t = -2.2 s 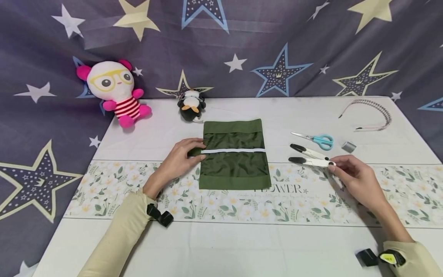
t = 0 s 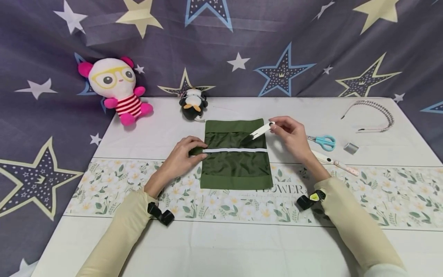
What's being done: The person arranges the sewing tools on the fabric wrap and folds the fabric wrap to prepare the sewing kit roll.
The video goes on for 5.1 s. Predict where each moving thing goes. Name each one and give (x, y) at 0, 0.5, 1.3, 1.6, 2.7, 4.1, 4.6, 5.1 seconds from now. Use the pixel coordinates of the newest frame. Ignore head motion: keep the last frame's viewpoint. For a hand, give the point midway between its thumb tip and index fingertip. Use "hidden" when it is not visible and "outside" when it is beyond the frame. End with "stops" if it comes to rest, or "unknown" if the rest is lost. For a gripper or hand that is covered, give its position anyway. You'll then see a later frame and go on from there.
white thread snips with black cap: (258, 133) (245, 132) (235, 131) (232, 133) (225, 139) (223, 151) stops
right hand: (266, 124) (251, 120) (237, 117) (234, 117) (222, 122) (218, 134) stops

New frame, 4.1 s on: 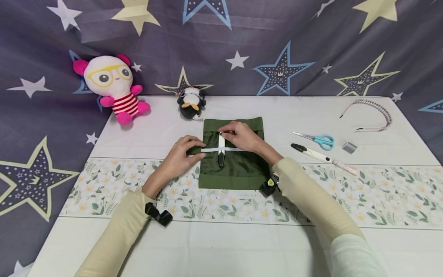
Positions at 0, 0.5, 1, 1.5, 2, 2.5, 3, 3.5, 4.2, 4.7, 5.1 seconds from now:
right hand: (216, 133) (216, 136) (217, 136) (240, 128) (267, 130) (294, 137) (313, 145) (324, 153) (322, 159) stops

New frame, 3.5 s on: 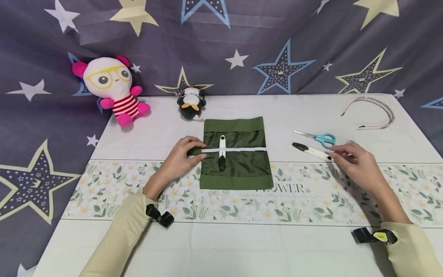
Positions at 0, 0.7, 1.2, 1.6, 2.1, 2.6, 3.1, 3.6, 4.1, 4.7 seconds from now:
white thread snips with black cap: (313, 152) (313, 152) (313, 152) (313, 151) (315, 147) (314, 143) (311, 140) (304, 136) (290, 133) (278, 130)
right hand: (326, 151) (323, 158) (324, 159) (324, 158) (328, 148) (327, 142) (324, 134) (315, 128) (301, 123) (286, 121)

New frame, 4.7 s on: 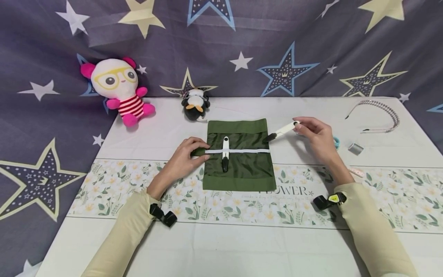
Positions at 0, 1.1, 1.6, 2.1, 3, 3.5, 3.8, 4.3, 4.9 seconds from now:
white thread snips with black cap: (282, 132) (257, 133) (251, 134) (249, 133) (241, 136) (237, 141) (236, 144) (235, 148) (235, 152)
right hand: (290, 123) (264, 122) (257, 121) (252, 119) (240, 121) (236, 125) (234, 127) (233, 132) (231, 135)

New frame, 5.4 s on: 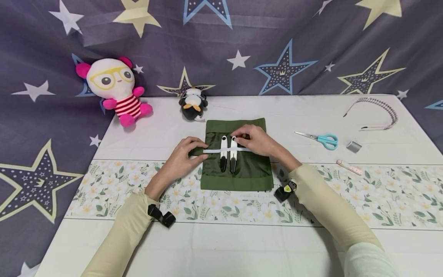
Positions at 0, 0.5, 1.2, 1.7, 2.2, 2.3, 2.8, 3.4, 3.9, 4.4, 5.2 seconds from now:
right hand: (229, 138) (229, 138) (255, 134) (290, 128) (323, 127) (325, 127) (329, 133) (327, 138) (326, 138) (329, 133) (328, 124)

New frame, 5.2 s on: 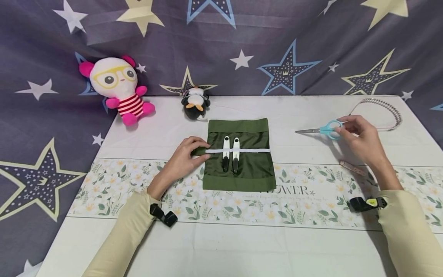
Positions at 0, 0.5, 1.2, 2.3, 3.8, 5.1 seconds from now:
blue-handled scissors: (322, 131) (316, 131) (311, 127) (288, 126) (264, 133) (258, 137)
right hand: (332, 125) (327, 124) (320, 118) (297, 114) (267, 118) (257, 121)

